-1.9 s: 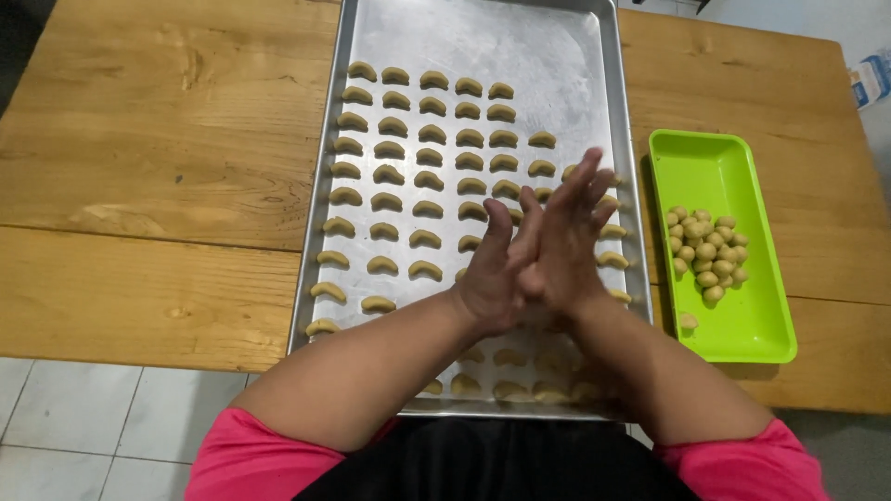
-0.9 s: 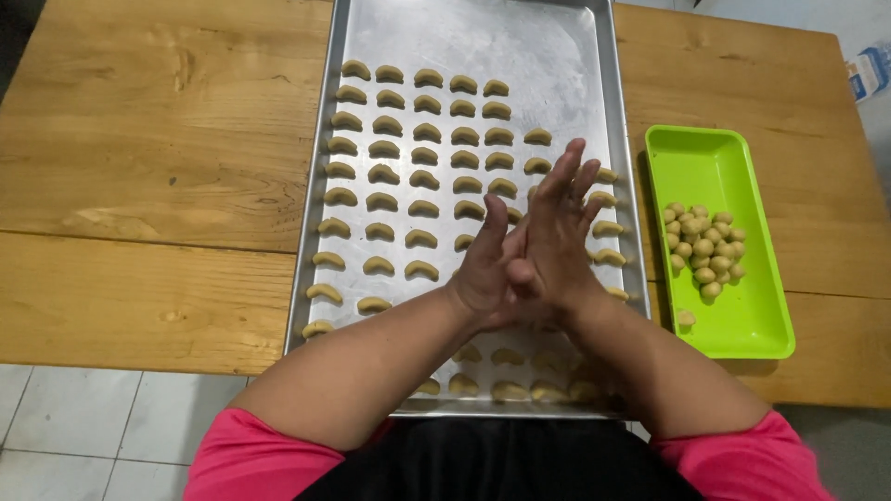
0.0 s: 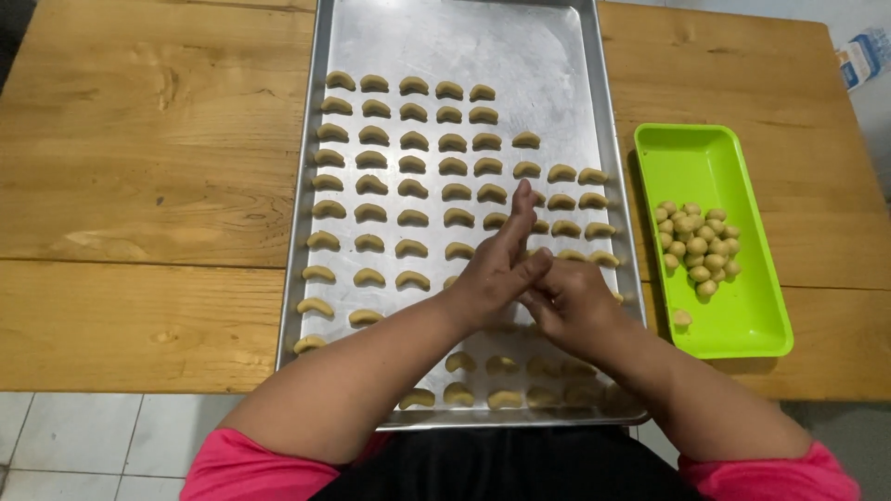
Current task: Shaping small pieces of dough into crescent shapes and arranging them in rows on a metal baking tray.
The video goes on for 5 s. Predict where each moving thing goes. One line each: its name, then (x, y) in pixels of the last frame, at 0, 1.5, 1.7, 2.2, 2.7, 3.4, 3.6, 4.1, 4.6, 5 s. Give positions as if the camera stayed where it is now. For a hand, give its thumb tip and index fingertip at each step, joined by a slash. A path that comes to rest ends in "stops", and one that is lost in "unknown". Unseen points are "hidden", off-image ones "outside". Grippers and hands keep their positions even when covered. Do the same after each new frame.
left hand: (550, 246)/(523, 180) (525, 223)/(503, 186) (539, 237)/(522, 203) (532, 219)/(519, 196) (460, 189)/(527, 192) (455, 197)/(547, 177) (454, 204)/(549, 184) (453, 214)/(557, 190) (463, 358)/(527, 193) (439, 320)/(518, 183)
right hand: (518, 282)/(531, 299) (655, 175)/(649, 163) (674, 202)/(677, 183) (624, 202)/(627, 178) (486, 331)/(479, 195) (473, 377)/(499, 225) (514, 275)/(565, 163) (470, 390)/(505, 236) (483, 290)/(531, 177) (504, 293)/(573, 168)

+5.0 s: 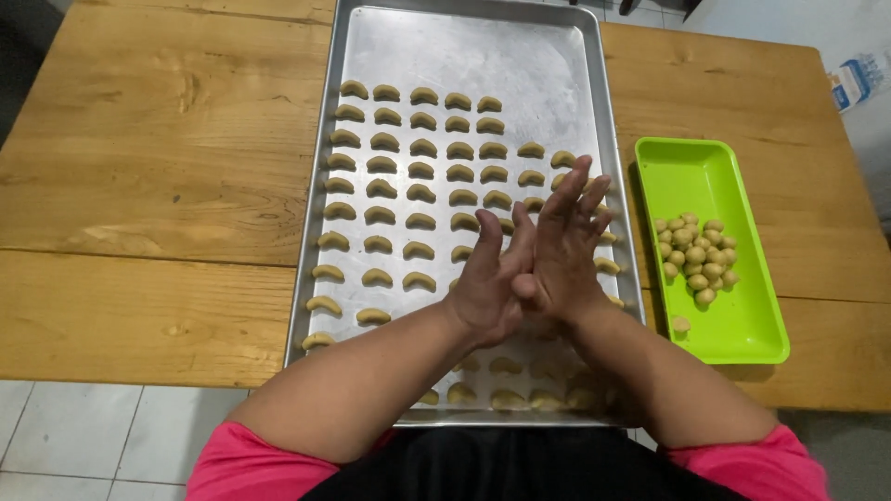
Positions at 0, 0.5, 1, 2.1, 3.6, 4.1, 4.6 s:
small dough piece: hidden hidden hidden (510, 276) (544, 243) (539, 250) (538, 248)
left hand: (446, 318)/(523, 190) (382, 286)/(452, 219) (388, 281)/(461, 236) (442, 205)/(512, 195) (539, 255)/(548, 216) (531, 247)/(539, 234) (529, 254)/(537, 247)
right hand: (508, 295)/(576, 177) (488, 370)/(537, 215) (496, 350)/(539, 211) (512, 301)/(527, 258) (546, 241)/(542, 217) (541, 255)/(540, 230) (540, 258)/(532, 254)

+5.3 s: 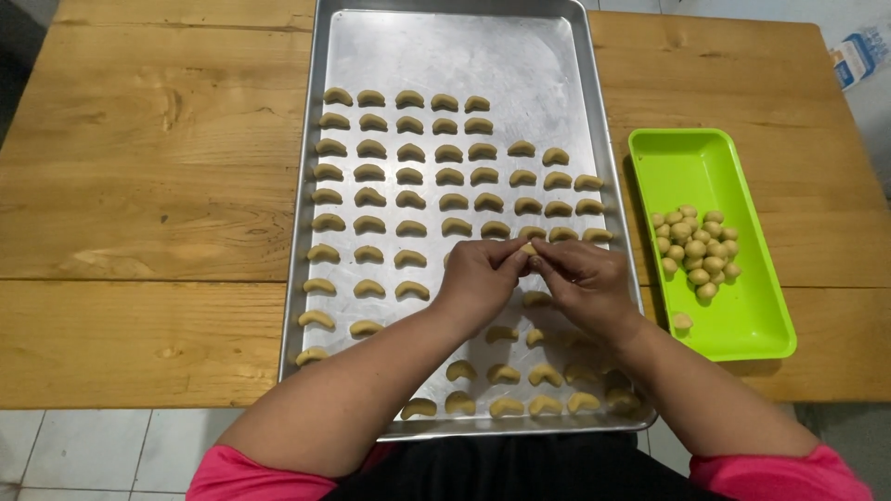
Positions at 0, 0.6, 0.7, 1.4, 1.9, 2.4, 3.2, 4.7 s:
small dough piece: (529, 248) (532, 252) (530, 256) (580, 160) (581, 161) (577, 161) hidden (576, 161)
left hand: (521, 254)/(526, 242) (519, 254)/(521, 227) (524, 258)/(527, 233) (531, 262)/(515, 223) (530, 267)/(511, 222) (528, 268)/(509, 225) (524, 266)/(506, 222) (527, 272)/(510, 230)
right hand: (535, 257)/(530, 241) (544, 255)/(540, 232) (532, 264)/(528, 241) (589, 159)/(590, 142) (599, 153)/(600, 139) (586, 163)/(589, 153) (555, 159)/(560, 145) (665, 206)/(659, 190)

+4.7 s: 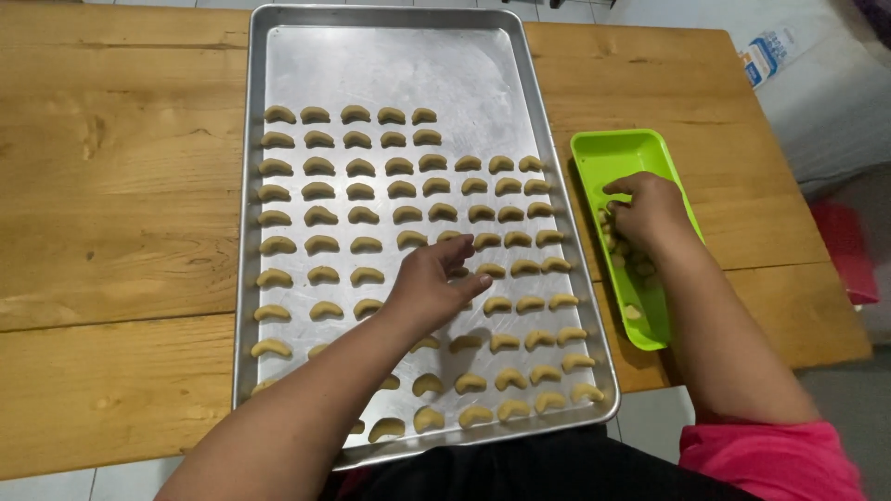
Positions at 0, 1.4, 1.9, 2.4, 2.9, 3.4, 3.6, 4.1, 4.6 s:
left hand: (489, 281)/(469, 240) (351, 288)/(435, 198) (394, 230)/(481, 224) (398, 236)/(476, 218) (303, 366)/(413, 201) (390, 249)/(476, 221) (381, 263)/(493, 195) (386, 268)/(480, 207) (400, 255)/(473, 219)
right hand: (615, 205)/(608, 190) (450, 291)/(473, 168) (425, 406)/(439, 260) (457, 231)/(502, 172) (424, 408)/(445, 262) (440, 260)/(512, 172) (425, 406)/(452, 252) (449, 306)/(509, 176) (429, 396)/(455, 244)

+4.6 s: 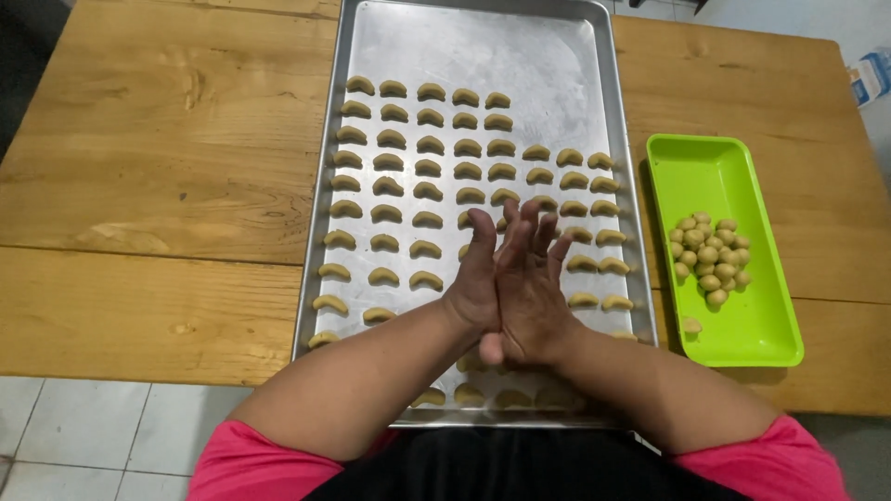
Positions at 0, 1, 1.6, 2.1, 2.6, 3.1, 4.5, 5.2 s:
small dough piece: hidden (505, 263) (534, 166) (548, 118) (528, 123) stops
left hand: (473, 226)/(543, 202) (493, 191)/(495, 176) (500, 207)/(485, 179) (496, 186)/(466, 168) (504, 196)/(474, 170) (534, 234)/(527, 206) (453, 195)/(499, 221) (470, 216)/(540, 187)
right hand: (480, 366)/(525, 223) (509, 266)/(503, 253) (507, 256)/(508, 265) (553, 121)/(554, 110) (537, 125)/(534, 111) (633, 207)/(632, 187) (474, 377)/(466, 242) (489, 355)/(525, 214)

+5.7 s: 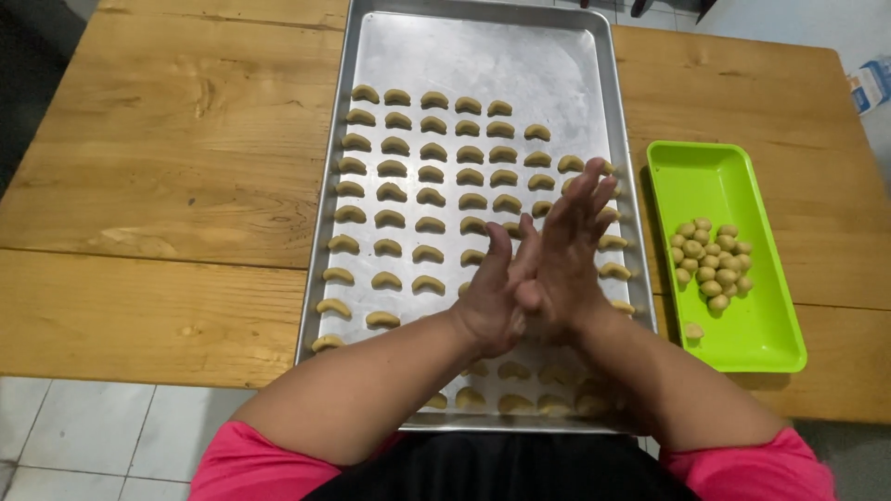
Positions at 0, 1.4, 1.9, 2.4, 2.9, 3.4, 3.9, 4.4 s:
small dough piece: hidden (513, 293) (512, 280) (509, 272) (537, 215) (560, 169) (562, 138) (565, 140)
left hand: (477, 228)/(543, 202) (462, 305)/(541, 196) (452, 207)/(547, 203) (477, 206)/(507, 203) (512, 231)/(518, 202) (507, 217)/(487, 189) (509, 215)/(492, 188) (516, 225)/(500, 194)
right hand: (515, 299)/(579, 178) (507, 330)/(557, 198) (549, 279)/(547, 208) (510, 280)/(503, 260) (515, 277)/(502, 273) (571, 172)/(569, 154) (570, 138)/(565, 125) (617, 145)/(614, 123)

